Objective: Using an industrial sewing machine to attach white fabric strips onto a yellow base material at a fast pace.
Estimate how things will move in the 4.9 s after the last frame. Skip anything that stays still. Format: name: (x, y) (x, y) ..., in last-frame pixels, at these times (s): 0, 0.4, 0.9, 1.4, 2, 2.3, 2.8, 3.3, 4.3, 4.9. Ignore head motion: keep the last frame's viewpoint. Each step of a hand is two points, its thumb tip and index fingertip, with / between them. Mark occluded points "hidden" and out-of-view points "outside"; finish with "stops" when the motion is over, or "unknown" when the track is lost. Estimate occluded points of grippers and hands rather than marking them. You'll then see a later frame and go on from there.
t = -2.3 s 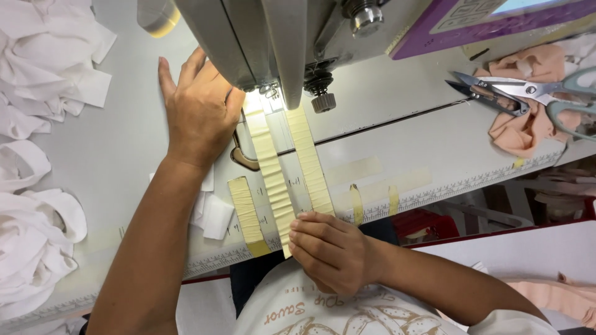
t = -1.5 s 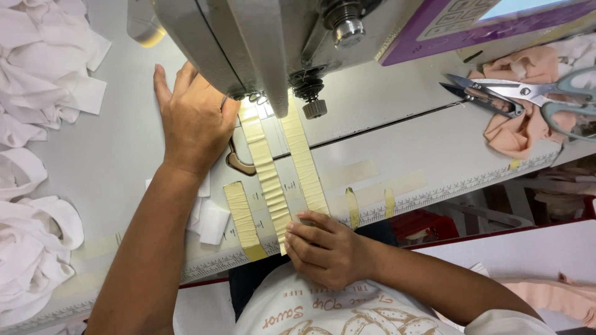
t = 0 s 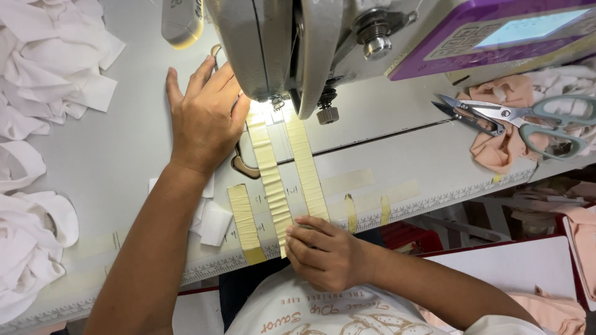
left hand: (234, 94)/(237, 96) (257, 114)/(243, 88) (257, 115)/(243, 75) (260, 118)/(247, 78) (264, 121)/(250, 80) (301, 237)/(289, 182) (292, 257)/(241, 196) (307, 250)/(289, 203) (325, 255)/(331, 239) (274, 148)/(298, 130)
right hand: (292, 257)/(286, 253) (293, 262)/(285, 255) (293, 262)/(285, 256) (298, 266)/(289, 259) (292, 259)/(293, 258) (319, 270)/(312, 267) (341, 252)/(326, 234) (329, 245)/(315, 229) (311, 126)/(297, 110) (321, 247)/(312, 236)

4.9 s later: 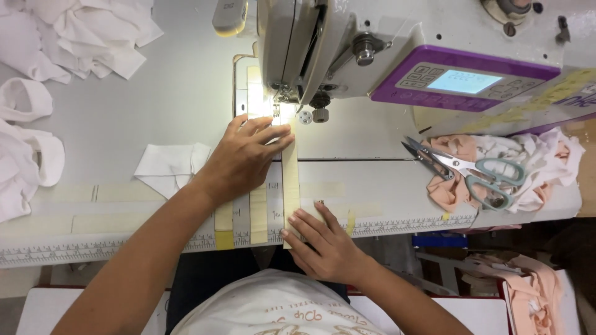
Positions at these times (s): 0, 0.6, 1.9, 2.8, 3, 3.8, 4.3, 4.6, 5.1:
white fabric strip loop: (171, 167) (171, 167) (195, 199) (247, 241) (261, 230) (249, 232) (262, 241) (260, 248) (247, 263)
left hand: (267, 150)/(291, 138) (293, 204)/(296, 170) (196, 173)/(193, 173) (262, 225)/(236, 232) (255, 234)/(247, 227) (265, 216)/(255, 223) (269, 221)/(274, 222) (268, 230)/(276, 230) (245, 252)/(249, 250)
right hand: (289, 247)/(284, 232) (293, 261)/(290, 244) (280, 237)/(263, 215) (266, 213)/(280, 224) (283, 198)/(290, 207) (271, 241)/(262, 241) (286, 232)/(281, 230) (284, 235)/(285, 235) (234, 281)/(228, 235)

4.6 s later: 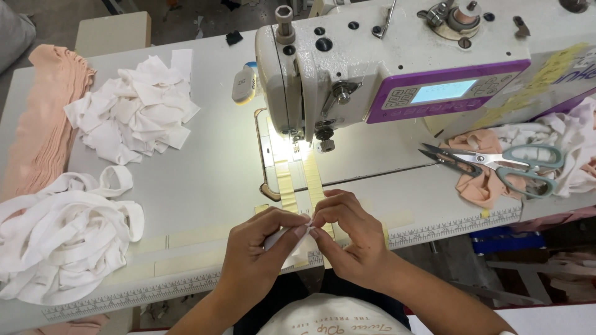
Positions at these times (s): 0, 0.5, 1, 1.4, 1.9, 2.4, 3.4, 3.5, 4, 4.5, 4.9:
white fabric strip loop: (296, 238) (287, 250) (274, 241) (280, 216) (279, 210) (280, 215) (272, 180) (272, 184) (270, 178) (292, 199) (297, 211)
left hand: (302, 228)/(309, 227) (286, 244)/(289, 244) (273, 206)/(274, 210) (294, 166)/(289, 161) (280, 164)/(271, 164) (272, 165)/(261, 177) (290, 105)/(286, 109) (279, 101)/(286, 108) (261, 148)/(257, 173) (290, 246)/(282, 228) (310, 280)/(320, 274)
right hand: (315, 228)/(316, 229) (281, 271)/(271, 236) (297, 233)/(299, 235) (298, 193)/(304, 196) (300, 186)/(307, 190) (299, 189)/(296, 177) (301, 188)/(294, 173) (299, 185)/(293, 173) (301, 188)/(292, 173) (298, 230)/(297, 231) (303, 255)/(316, 266)

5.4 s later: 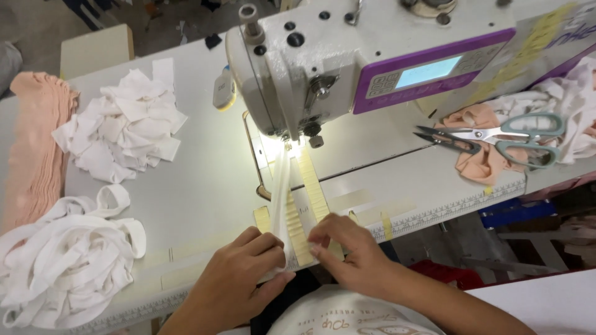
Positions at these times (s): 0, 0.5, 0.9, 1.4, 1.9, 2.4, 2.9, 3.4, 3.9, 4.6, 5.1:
white fabric strip loop: (279, 207) (275, 209) (292, 214) (288, 212) (298, 211) (287, 208) (281, 212) (280, 213) (280, 216) (284, 214) (283, 227)
left hand: (290, 272)/(278, 272) (284, 285)/(272, 288) (281, 260)/(285, 247) (256, 142)/(261, 140) (277, 157)/(277, 158) (256, 139)/(260, 139) (254, 154)/(259, 144) (253, 157)/(257, 149) (259, 177)/(264, 165) (276, 272)/(283, 258) (278, 292)/(294, 285)
right hand: (311, 247)/(310, 246) (283, 249)/(274, 240) (295, 279)/(301, 280) (305, 273)/(302, 279) (308, 267)/(312, 277) (302, 266)/(298, 272) (298, 267)/(301, 271) (298, 267)/(303, 273) (300, 270)/(289, 268) (314, 220)/(290, 207) (290, 205)/(285, 203)

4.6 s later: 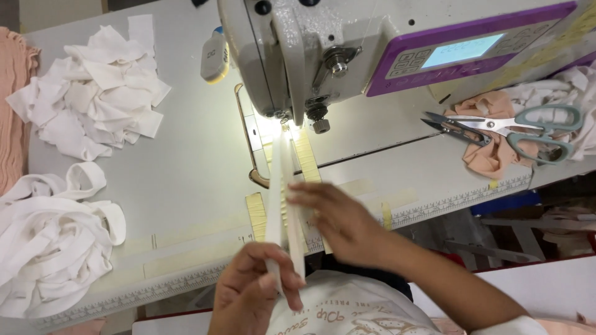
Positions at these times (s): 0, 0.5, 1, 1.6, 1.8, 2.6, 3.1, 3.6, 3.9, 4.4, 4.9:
white fabric strip loop: (283, 209) (282, 223) (271, 217) (294, 206) (294, 206) (268, 213) (265, 213) (253, 211) (252, 211) (252, 214) (245, 202)
left hand: (274, 274)/(281, 258) (275, 296)/(292, 287) (246, 225)/(262, 228) (278, 145)/(279, 144) (276, 144)/(273, 158) (246, 190)/(247, 168) (246, 190)/(253, 168) (225, 257)/(218, 201) (213, 271)/(226, 229) (222, 249)/(231, 230) (219, 201)/(214, 181)
right hand: (315, 215)/(290, 200) (290, 199)/(283, 196) (302, 287)/(287, 281) (307, 268)/(293, 268) (307, 268)/(293, 268) (298, 278)/(285, 273) (301, 280)/(288, 272) (307, 231)/(290, 203) (285, 205)/(266, 186) (286, 230)/(287, 232) (286, 240)/(285, 246)

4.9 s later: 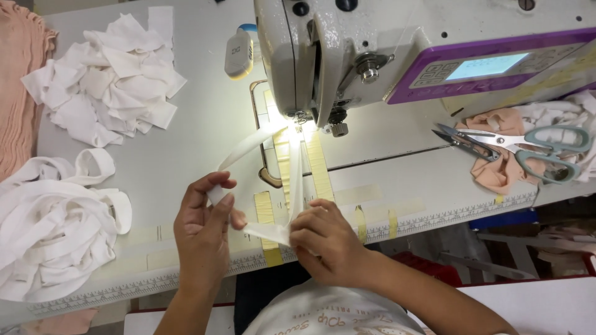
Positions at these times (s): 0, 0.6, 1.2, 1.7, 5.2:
white fabric strip loop: (256, 200) (205, 232) (153, 223) (167, 204) (199, 209)
left hand: (230, 198)/(226, 177) (207, 180)/(214, 157) (110, 226)/(110, 195) (161, 229)/(158, 212) (246, 316)/(243, 300)
right hand: (295, 241)/(293, 246) (279, 241)/(274, 236) (261, 243)/(256, 240) (199, 215)/(194, 214) (326, 230)/(316, 208)

